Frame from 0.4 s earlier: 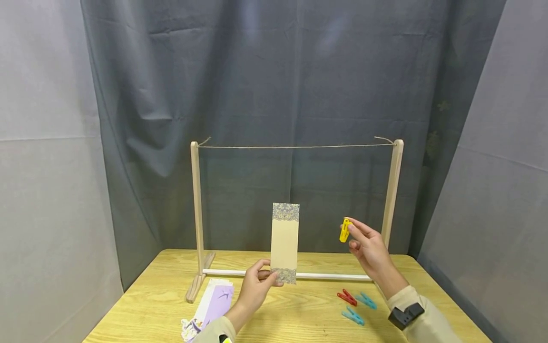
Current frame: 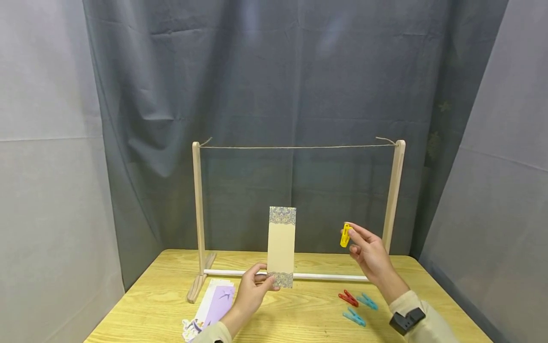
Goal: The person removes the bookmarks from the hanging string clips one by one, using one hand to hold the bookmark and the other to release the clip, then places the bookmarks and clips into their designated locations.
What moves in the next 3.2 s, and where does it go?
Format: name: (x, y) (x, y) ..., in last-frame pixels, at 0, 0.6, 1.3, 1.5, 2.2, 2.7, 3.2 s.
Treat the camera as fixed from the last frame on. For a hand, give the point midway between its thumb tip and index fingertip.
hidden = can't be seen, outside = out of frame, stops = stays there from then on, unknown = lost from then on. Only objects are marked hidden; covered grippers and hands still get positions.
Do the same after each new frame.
cream bookmark with patterned ends: (281, 248) (273, 252) (262, 258) (256, 260) (241, 265) (229, 282) (221, 292)
yellow clothespin: (346, 235) (349, 244) (357, 259) (359, 264) (368, 280) (373, 293) (375, 303)
left hand: (283, 270) (275, 274) (264, 281) (259, 283) (244, 290) (229, 307) (222, 319)
right hand: (354, 224) (355, 233) (362, 248) (364, 252) (372, 267) (377, 278) (378, 289)

